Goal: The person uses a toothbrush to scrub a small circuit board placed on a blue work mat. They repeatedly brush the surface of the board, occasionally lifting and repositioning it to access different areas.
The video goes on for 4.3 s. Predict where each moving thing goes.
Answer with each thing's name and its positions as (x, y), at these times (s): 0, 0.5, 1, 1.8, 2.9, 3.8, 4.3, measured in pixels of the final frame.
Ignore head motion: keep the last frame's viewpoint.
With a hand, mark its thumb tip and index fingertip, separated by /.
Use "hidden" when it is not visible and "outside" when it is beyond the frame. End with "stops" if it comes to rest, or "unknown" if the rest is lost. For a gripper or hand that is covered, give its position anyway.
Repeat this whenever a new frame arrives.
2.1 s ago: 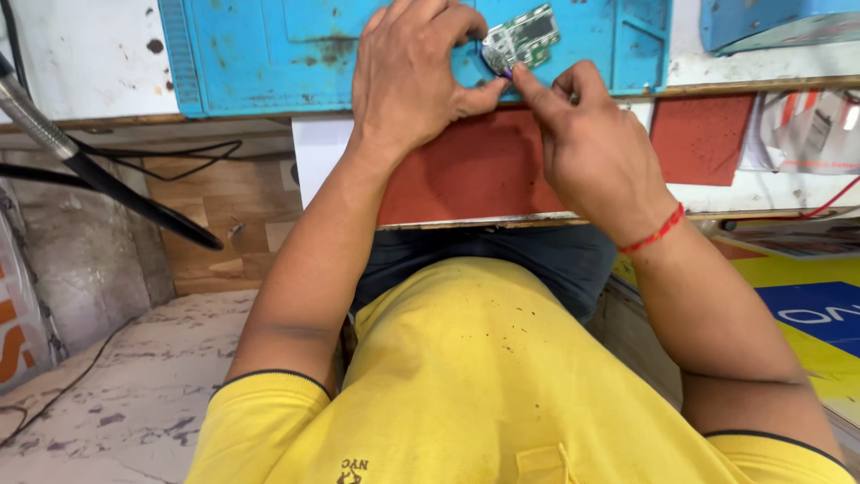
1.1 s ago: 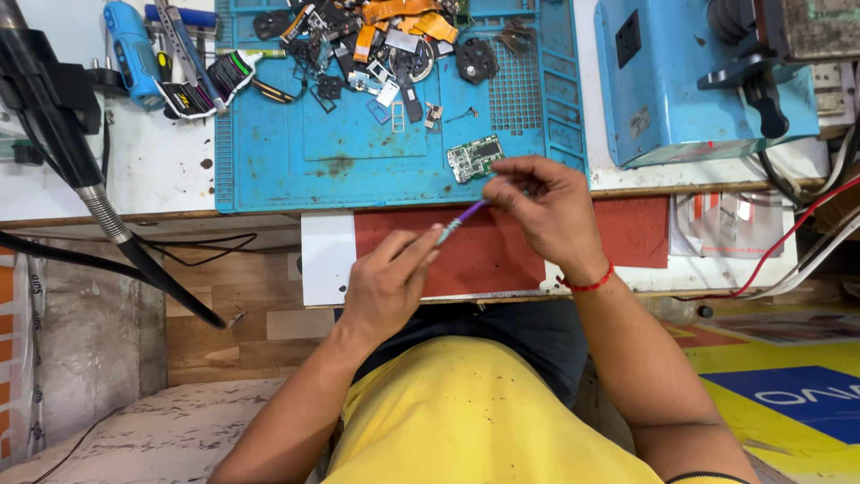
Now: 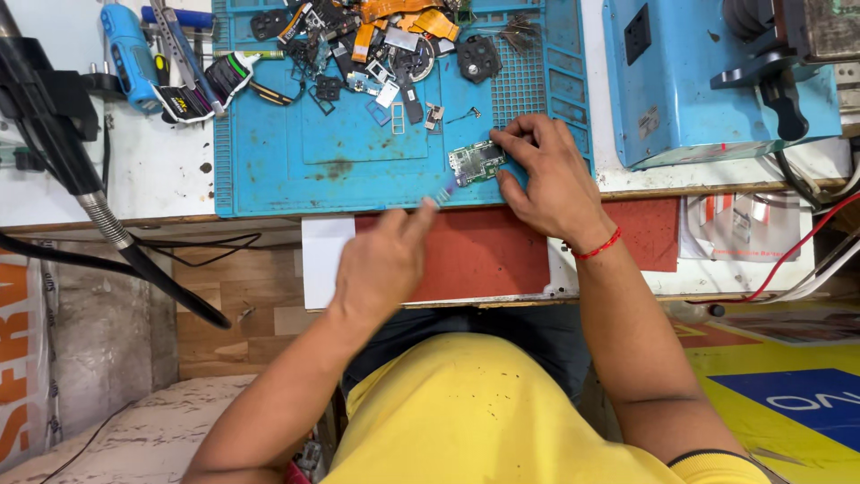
purple and teal toothbrush: (441, 196) (443, 196) (438, 196) (437, 211) (440, 198) (433, 180) (451, 191)
small green circuit board: (477, 161) (467, 159) (469, 160) (467, 156) (459, 156) (459, 157) (453, 160)
left hand: (413, 234)/(429, 202) (413, 233)/(432, 204) (414, 234)/(431, 204) (413, 246)/(428, 213) (404, 233)/(426, 195) (410, 228)/(426, 190) (438, 227)/(440, 205)

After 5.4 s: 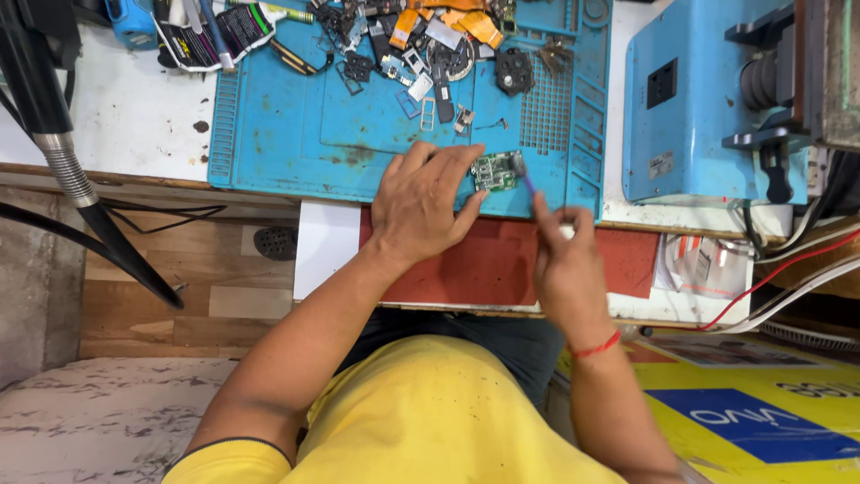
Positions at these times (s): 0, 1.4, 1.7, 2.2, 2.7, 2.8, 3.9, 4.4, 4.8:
purple and teal toothbrush: (533, 192) (500, 190) (509, 209) (529, 181) (522, 181) (512, 198) (493, 197) (492, 196) (529, 182)
left hand: (482, 196)/(478, 147) (477, 201)/(474, 190) (476, 200)/(473, 191) (473, 201)/(472, 192) (476, 201)/(477, 187) (475, 201)/(476, 189) (473, 203)/(473, 188) (469, 205)/(466, 195) (476, 205)/(475, 196)
right hand: (534, 250)/(523, 206) (518, 230)/(504, 192) (530, 240)/(516, 203) (539, 238)/(521, 200) (531, 231)/(519, 190) (524, 235)/(514, 195) (515, 245)/(506, 200) (515, 237)/(504, 194) (525, 242)/(517, 200)

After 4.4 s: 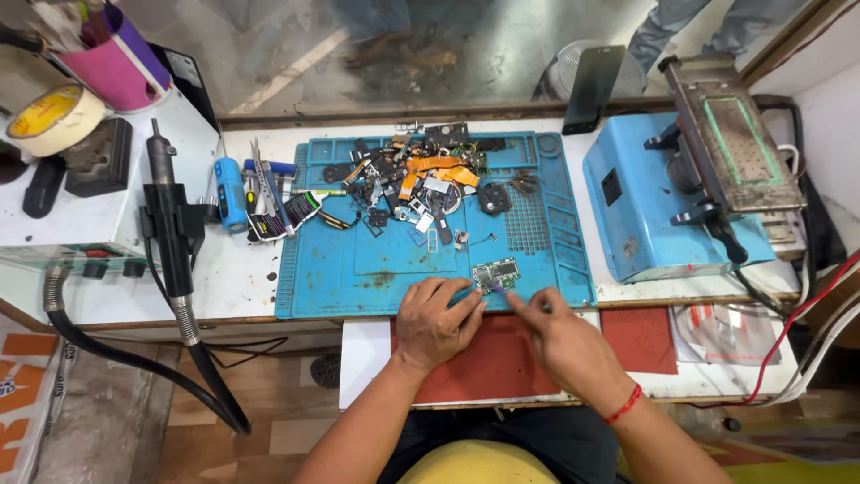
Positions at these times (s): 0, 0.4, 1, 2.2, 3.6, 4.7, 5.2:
purple and teal toothbrush: (504, 292) (533, 275) (538, 272) (522, 315) (523, 294) (541, 280) (524, 297)
small green circuit board: (496, 274) (500, 275) (503, 274) (506, 296) (501, 278) (498, 277) (494, 291)
left hand: (483, 302)/(479, 295) (489, 301)/(486, 294) (490, 300)/(488, 292) (508, 319)/(485, 287) (496, 303)/(475, 273) (493, 307)/(474, 274) (497, 311)/(475, 277)
right hand: (532, 324)/(514, 289) (542, 327)/(526, 292) (557, 317)/(533, 286) (545, 349)/(524, 315) (549, 327)/(526, 297) (563, 314)/(542, 285) (546, 326)/(525, 296)

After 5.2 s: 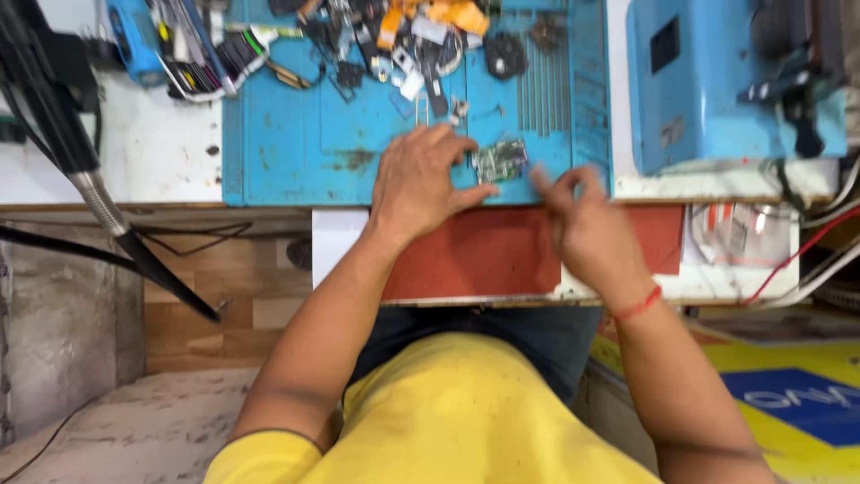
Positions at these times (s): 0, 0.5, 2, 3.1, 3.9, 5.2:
purple and teal toothbrush: (532, 171) (524, 173) (529, 161) (511, 149) (512, 178) (552, 149)
small green circuit board: (499, 161) (504, 147) (511, 140) (512, 140) stops
left hand: (498, 186)/(476, 141) (495, 181)/(474, 138) (501, 176)/(482, 134) (500, 174)/(490, 110) (493, 177)/(491, 122) (496, 178)/(491, 130)
right hand: (552, 208)/(535, 170) (559, 216)/(531, 175) (557, 209)/(536, 170) (554, 208)/(528, 164) (545, 209)/(522, 172) (573, 200)/(559, 155)

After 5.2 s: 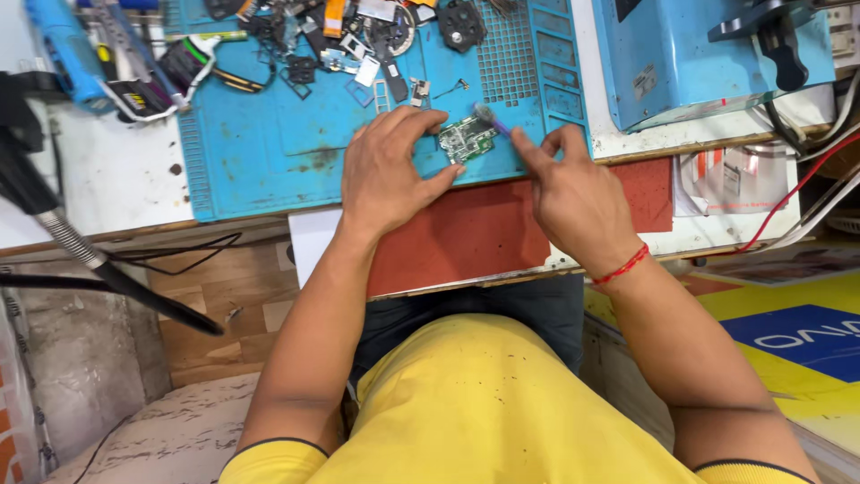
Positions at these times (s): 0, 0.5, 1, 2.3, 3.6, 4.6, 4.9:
purple and teal toothbrush: (509, 134) (515, 130) (498, 153) (500, 158) (491, 166) (507, 147) (515, 138)
right hand: (538, 182)/(517, 140) (536, 172)/(515, 135) (513, 191)/(498, 154) (532, 194)/(504, 162) (519, 199)/(498, 161) (528, 191)/(509, 154) (534, 190)/(517, 146)

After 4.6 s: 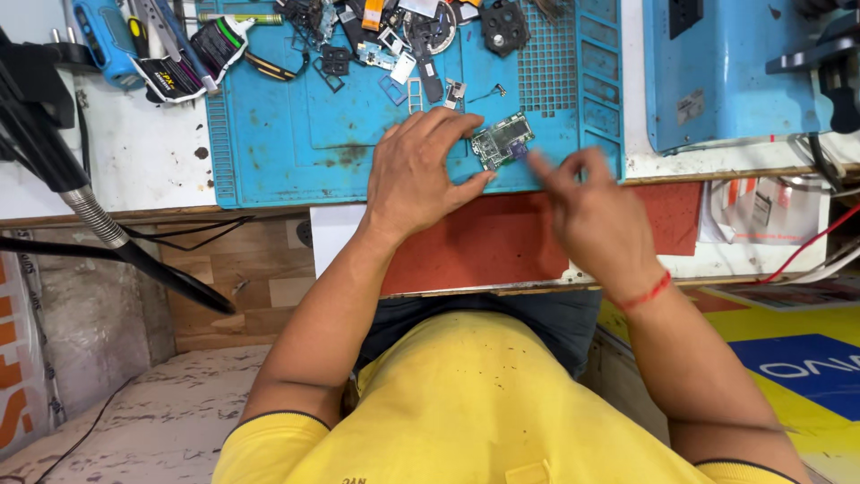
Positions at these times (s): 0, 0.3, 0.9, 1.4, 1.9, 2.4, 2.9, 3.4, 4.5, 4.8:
purple and teal toothbrush: (527, 157) (536, 149) (521, 159) (534, 170) (527, 167) (504, 197) (517, 194) (526, 174) (475, 252) (428, 246)
small green circuit board: (501, 141) (497, 144) (500, 156) (493, 151) (498, 156) (500, 161) (496, 168) (491, 174) (512, 175) (512, 175)
left hand: (486, 181)/(474, 128) (484, 180)/(474, 130) (485, 184)/(472, 145) (479, 187)/(467, 140) (481, 191)/(469, 147) (483, 196)/(470, 144) (479, 195)/(467, 151) (476, 201)/(468, 151) (459, 259)/(485, 257) (412, 277)/(412, 256)
right hand: (546, 204)/(529, 165) (551, 204)/(538, 158) (543, 211)/(525, 171) (552, 219)/(534, 175) (547, 218)/(529, 175) (531, 229)/(509, 192) (539, 232)/(527, 199) (542, 206)/(523, 179) (512, 238)/(506, 189) (510, 204)/(507, 162)

